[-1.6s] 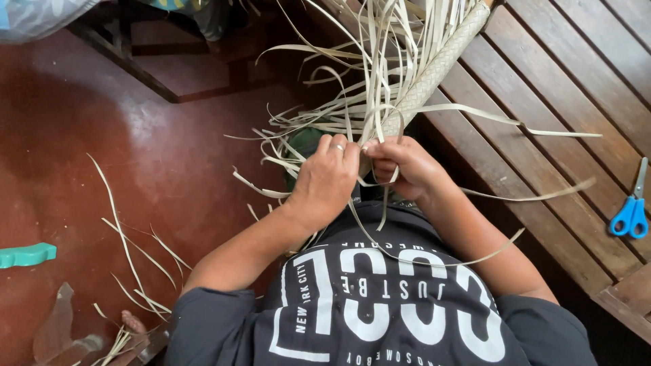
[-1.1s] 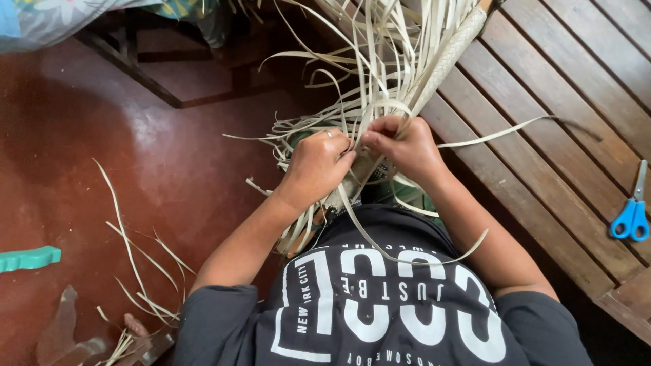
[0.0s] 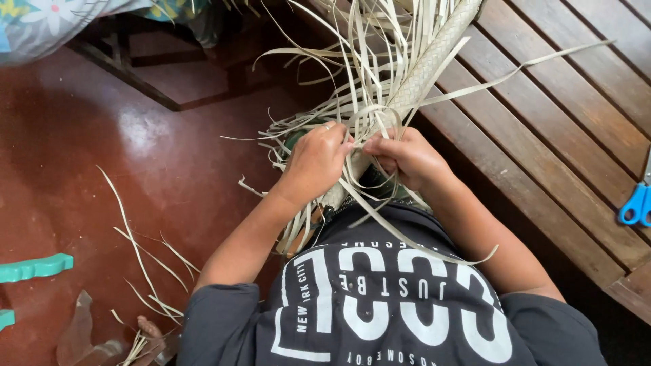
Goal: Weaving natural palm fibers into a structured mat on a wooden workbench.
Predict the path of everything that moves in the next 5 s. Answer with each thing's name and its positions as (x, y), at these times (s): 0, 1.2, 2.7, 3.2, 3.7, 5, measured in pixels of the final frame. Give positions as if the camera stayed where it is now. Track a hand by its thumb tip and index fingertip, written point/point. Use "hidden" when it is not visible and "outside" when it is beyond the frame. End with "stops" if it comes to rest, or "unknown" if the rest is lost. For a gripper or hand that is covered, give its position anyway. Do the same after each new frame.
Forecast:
left hand: (351, 145)/(344, 143) (354, 140)/(345, 142) (360, 140)/(351, 143) (364, 135)/(357, 143) (363, 128)/(353, 130) (359, 128)/(364, 136)
right hand: (364, 142)/(371, 151) (384, 162)/(390, 140) (393, 130)/(389, 121) (388, 129)/(388, 119) (382, 146)/(382, 148) (416, 117)/(413, 122)

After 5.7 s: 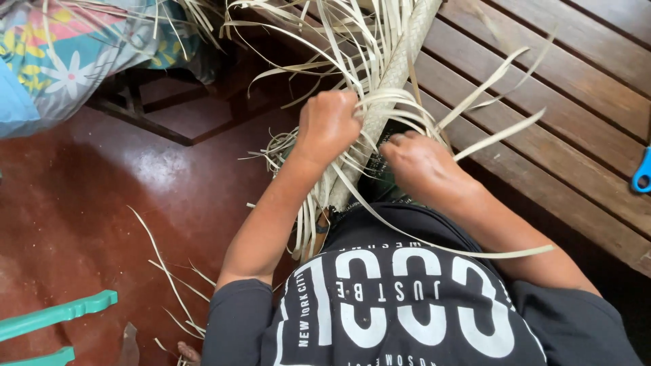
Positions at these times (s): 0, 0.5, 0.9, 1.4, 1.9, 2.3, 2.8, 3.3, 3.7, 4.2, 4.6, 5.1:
rolled woven palm mat with loose strips: (382, 102) (353, 94) (358, 96) (361, 100) (354, 103) (366, 107) (360, 114) (360, 119) (363, 121) (355, 121) (365, 115) (368, 111)
left hand: (352, 118)/(353, 120) (252, 52)/(280, 63) (316, 129)/(283, 98) (385, 199)/(383, 170) (269, 154)/(269, 158) (330, 162)/(328, 138) (324, 166)/(317, 168) (303, 168)/(310, 165) (294, 176)/(295, 177) (229, 195)/(237, 174) (307, 157)/(315, 156) (324, 151)/(318, 148)
right hand: (406, 162)/(398, 165) (436, 189)/(429, 190) (375, 89)/(362, 77) (378, 90)/(365, 89) (348, 138)/(328, 124) (354, 142)/(346, 129) (365, 147)/(349, 150) (336, 158)/(320, 120) (333, 164)/(316, 130) (335, 148)/(319, 109) (362, 149)/(361, 139) (353, 132)/(345, 133)

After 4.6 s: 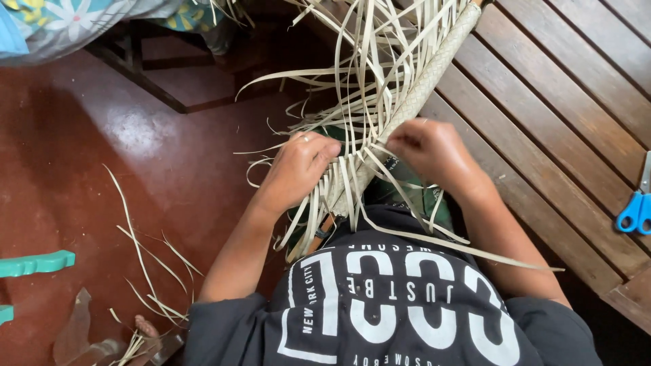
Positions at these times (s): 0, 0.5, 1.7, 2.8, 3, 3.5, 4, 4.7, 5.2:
left hand: (337, 149)/(341, 149) (349, 146)/(343, 142) (375, 163)/(377, 168) (349, 154)/(353, 154) (302, 150)/(300, 149) (329, 140)/(327, 135) (350, 163)/(345, 168) (353, 167)/(343, 174) (253, 144)/(255, 137)
right hand: (388, 151)/(388, 140) (384, 132)/(374, 132) (388, 131)/(394, 130) (375, 152)/(377, 146) (374, 152)/(376, 146) (370, 155)/(373, 147) (387, 143)/(394, 138) (397, 110)/(402, 78) (388, 125)/(390, 117)

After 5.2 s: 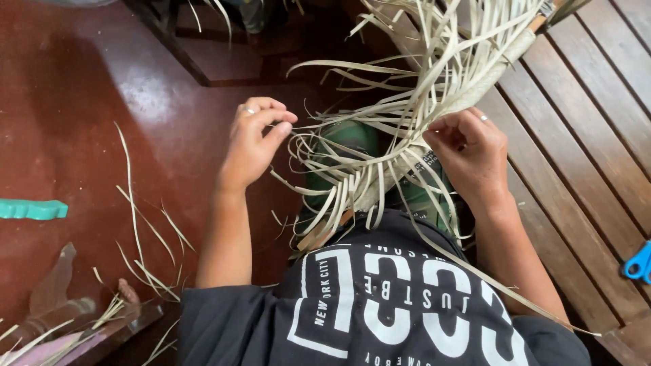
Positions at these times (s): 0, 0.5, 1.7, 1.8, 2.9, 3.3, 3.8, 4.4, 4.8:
rolled woven palm mat with loose strips: (432, 127) (435, 126) (438, 126) (440, 126) (440, 125) (443, 127) stops
left hand: (290, 127)/(293, 121) (305, 136)/(302, 133) (386, 161)/(377, 167) (388, 162)/(379, 168) (379, 162)/(369, 169) (378, 164)/(369, 170) (377, 166)/(369, 172) (374, 157)/(362, 166) (383, 162)/(369, 168)
right hand: (427, 132)/(433, 125) (421, 142)/(425, 136) (457, 196)/(455, 191) (445, 179)/(455, 161) (392, 152)/(410, 153) (383, 160)/(390, 153) (394, 160)/(393, 156) (386, 182)/(384, 180) (388, 179)/(387, 178)

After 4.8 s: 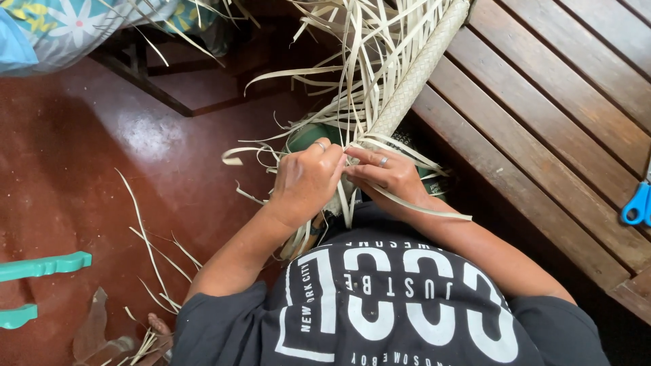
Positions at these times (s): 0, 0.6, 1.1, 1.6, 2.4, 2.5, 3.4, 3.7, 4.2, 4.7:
left hand: (343, 157)/(331, 166) (332, 152)/(330, 155) (337, 153)/(334, 156) (346, 156)/(342, 147) (342, 162)/(336, 160) (338, 157)/(335, 161) (343, 147)/(334, 150) (347, 151)/(343, 155) (348, 150)/(344, 147) (349, 146)/(348, 144)
right hand: (349, 173)/(348, 173) (353, 171)/(349, 174) (354, 161)/(353, 165) (390, 120)/(387, 111) (365, 112)/(367, 110) (377, 146)/(380, 139) (348, 163)/(352, 165) (362, 143)/(362, 147) (353, 142)/(359, 131) (372, 167)/(378, 157)

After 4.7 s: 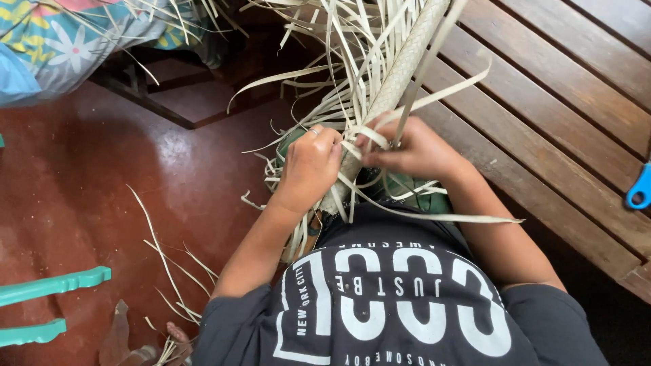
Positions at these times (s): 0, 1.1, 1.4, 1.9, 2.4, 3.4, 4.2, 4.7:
left hand: (338, 147)/(337, 144) (347, 142)/(343, 144) (348, 141)/(339, 141) (348, 140)/(341, 142) (348, 132)/(339, 137) (352, 130)/(343, 132) (362, 118)/(346, 126) (358, 114)/(351, 119)
right hand: (360, 166)/(366, 156) (374, 122)/(380, 116) (358, 135)/(370, 123) (378, 161)/(380, 141) (368, 158)/(372, 154) (363, 108)/(374, 101) (390, 116)/(401, 103) (381, 147)/(375, 145)

